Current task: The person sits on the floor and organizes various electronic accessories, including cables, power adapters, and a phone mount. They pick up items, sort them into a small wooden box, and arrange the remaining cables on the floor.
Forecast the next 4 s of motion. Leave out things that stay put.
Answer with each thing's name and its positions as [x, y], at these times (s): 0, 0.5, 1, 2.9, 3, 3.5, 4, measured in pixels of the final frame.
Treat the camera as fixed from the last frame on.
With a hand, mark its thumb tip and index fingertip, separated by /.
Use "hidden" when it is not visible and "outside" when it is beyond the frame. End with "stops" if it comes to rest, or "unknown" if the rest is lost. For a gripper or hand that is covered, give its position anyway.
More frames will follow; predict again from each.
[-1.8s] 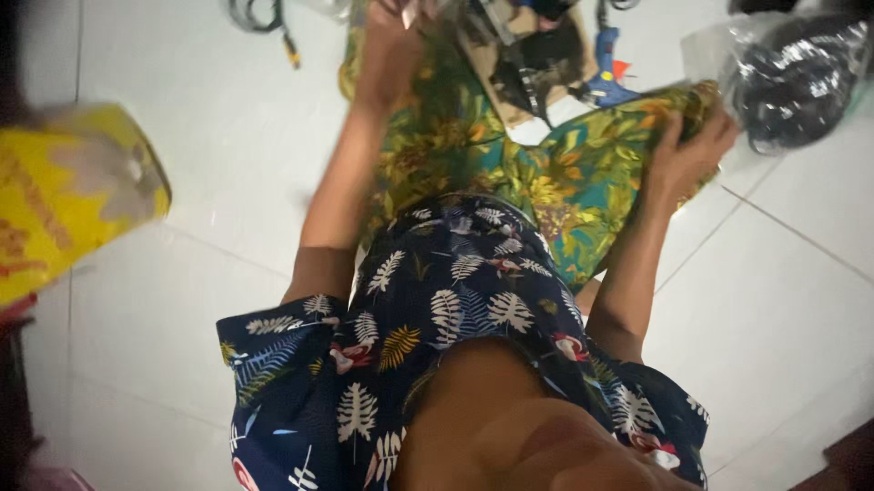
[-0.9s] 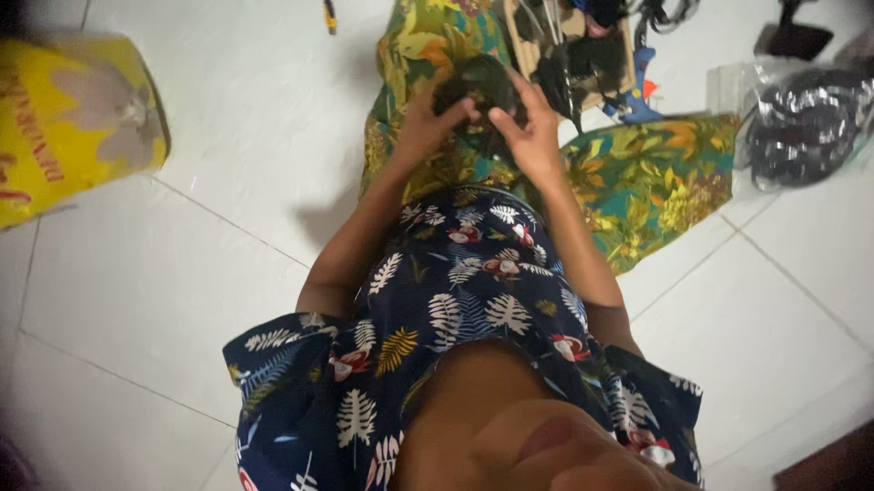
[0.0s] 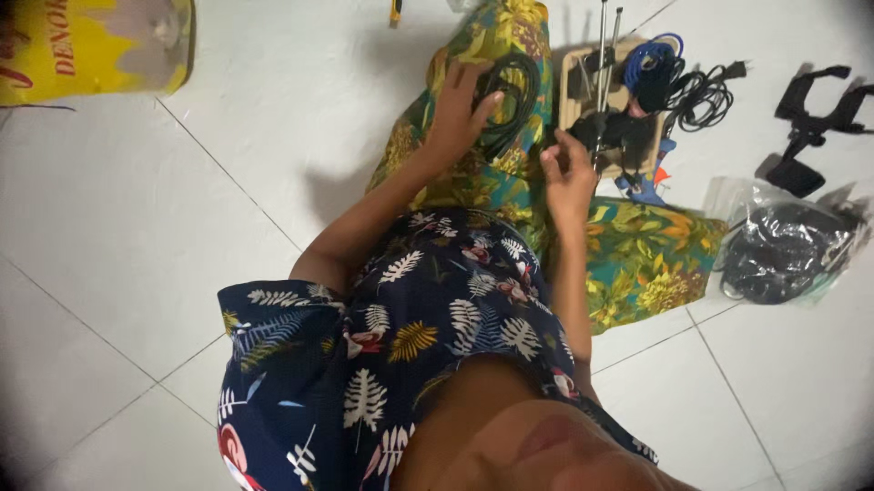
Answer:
black coiled cable: [507, 104] [464, 104] stops
grey braided coiled cable: hidden hidden hidden hidden hidden [473, 55] [497, 50]
left hand: [499, 93]/[488, 63] outside outside outside outside [477, 78]/[471, 57] [495, 81]/[494, 62]
right hand: [543, 155]/[556, 135] [507, 182]/[510, 169] [498, 181]/[498, 178] [540, 147]/[537, 147] [552, 138]/[552, 135] [573, 128]/[572, 124] [535, 106]/[536, 84]

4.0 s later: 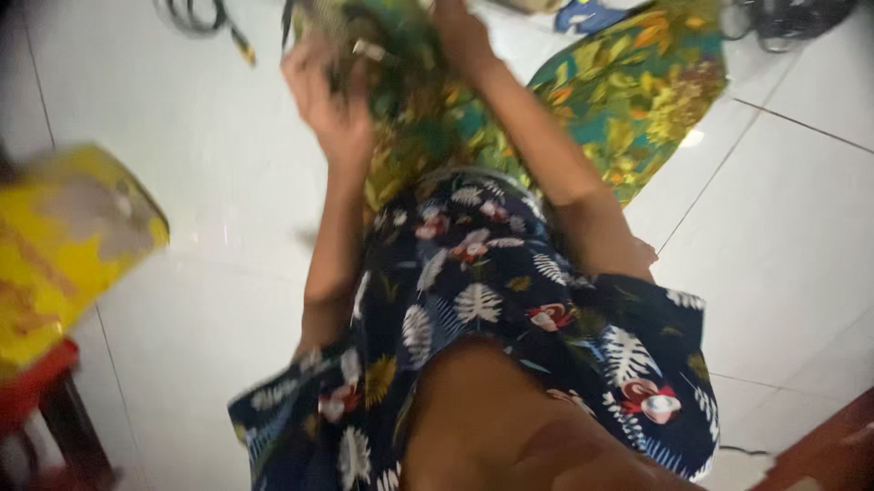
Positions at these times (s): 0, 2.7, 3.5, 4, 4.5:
grey braided coiled cable: [335, 38] hidden outside outside outside
left hand: [358, 67]/[339, 53] [370, 8]/outside [350, 6]/outside outside outside
right hand: [447, 31]/[432, 9] [470, 43]/[471, 25] outside outside outside

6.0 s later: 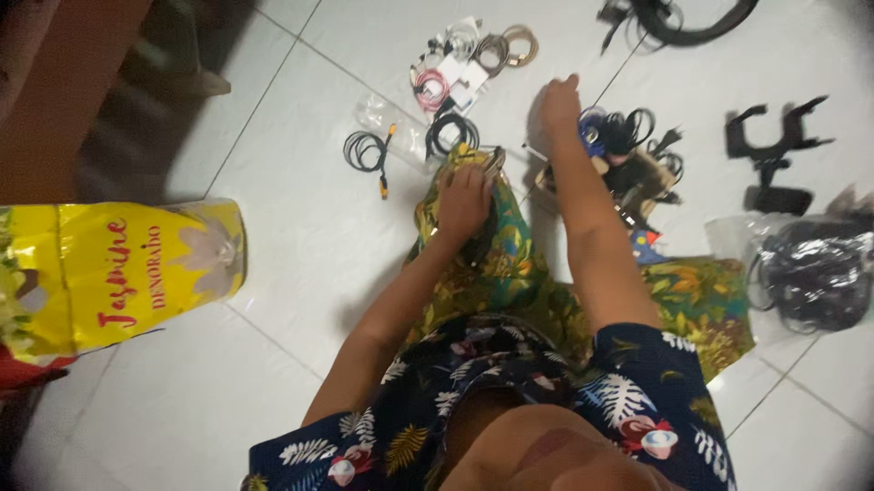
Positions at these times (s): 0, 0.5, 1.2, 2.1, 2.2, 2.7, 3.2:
black coiled cable: [482, 232] [503, 258] [533, 295] [568, 298] [572, 290] [593, 282] [582, 257]
grey braided coiled cable: [481, 166] [496, 180] hidden [587, 267] [585, 253] [581, 248] [554, 275]
left hand: [489, 184]/[483, 173] [502, 199]/[496, 184] [556, 274]/[554, 262] [594, 255]/[596, 259] [589, 246]/[591, 243] [584, 255]/[579, 252] [546, 271]/[554, 271]
right hand: [551, 78]/[559, 79] [565, 111]/[570, 104] [661, 232]/[673, 230] [620, 221]/[636, 199] [625, 250]/[637, 235] [591, 283]/[592, 278] [591, 264]/[613, 251]

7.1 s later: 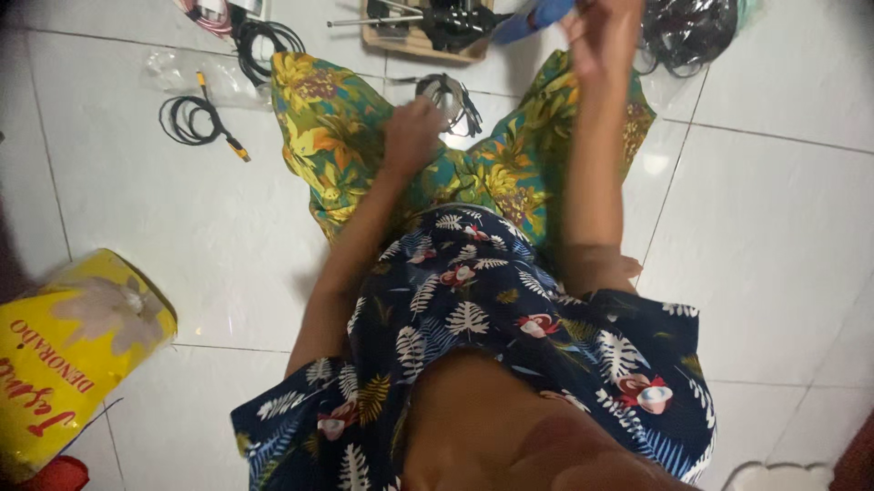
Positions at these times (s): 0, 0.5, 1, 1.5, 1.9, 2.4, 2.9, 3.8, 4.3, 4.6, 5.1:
blue soldering gun with black cord: hidden [468, 55] [464, 55] [444, 58] [451, 71] [438, 75] [441, 107] hidden hidden outside outside
left hand: [440, 127]/[440, 115] [459, 112]/[431, 57] [456, 88]/[433, 41] [437, 8]/outside [423, 28]/[407, 6] [405, 43]/[397, 33] [377, 107]/[384, 109] outside outside [437, 2]/outside [443, 8]/outside

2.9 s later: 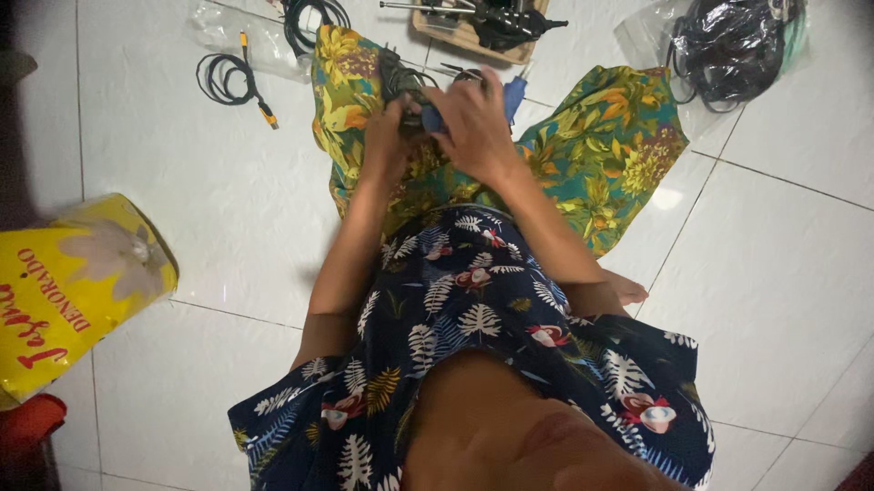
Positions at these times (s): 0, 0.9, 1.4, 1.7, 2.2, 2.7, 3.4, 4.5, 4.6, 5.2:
blue soldering gun with black cord: [471, 112] hidden hidden outside outside outside outside outside outside outside
left hand: [407, 101]/[413, 104] outside outside [482, 8]/outside [489, 16]/outside [484, 20]/outside [459, 14]/outside [458, 34]/outside [456, 35]/outside [400, 19]/outside

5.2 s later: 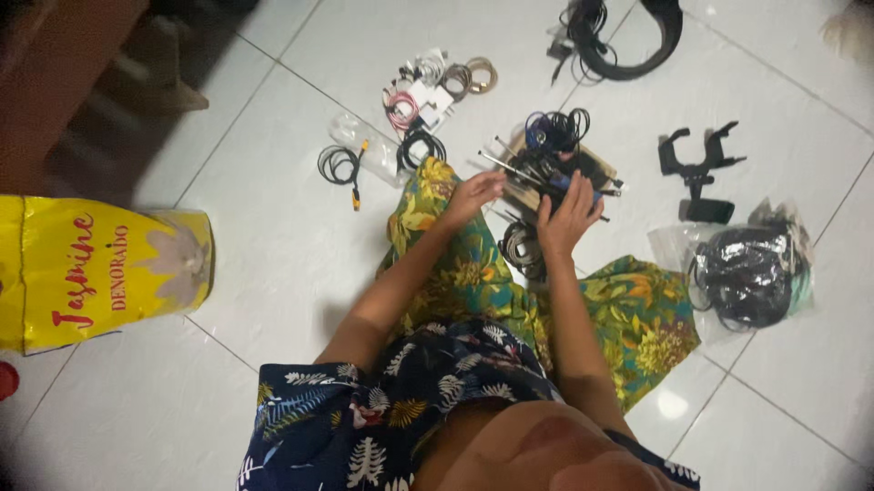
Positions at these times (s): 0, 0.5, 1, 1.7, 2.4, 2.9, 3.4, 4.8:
left hand: [499, 186]/[504, 176] [476, 167]/[491, 160] [475, 168]/[491, 161] [475, 167]/[491, 160] [475, 170]/[491, 162] [486, 170]/[501, 162] [483, 165]/[498, 156] [480, 171]/[495, 161]
right hand: [546, 196]/[579, 174] [546, 194]/[577, 174] [547, 196]/[577, 175] [547, 195]/[578, 174] [548, 193]/[577, 174] [555, 191]/[586, 175] [548, 188]/[581, 167] [576, 216]/[614, 211]

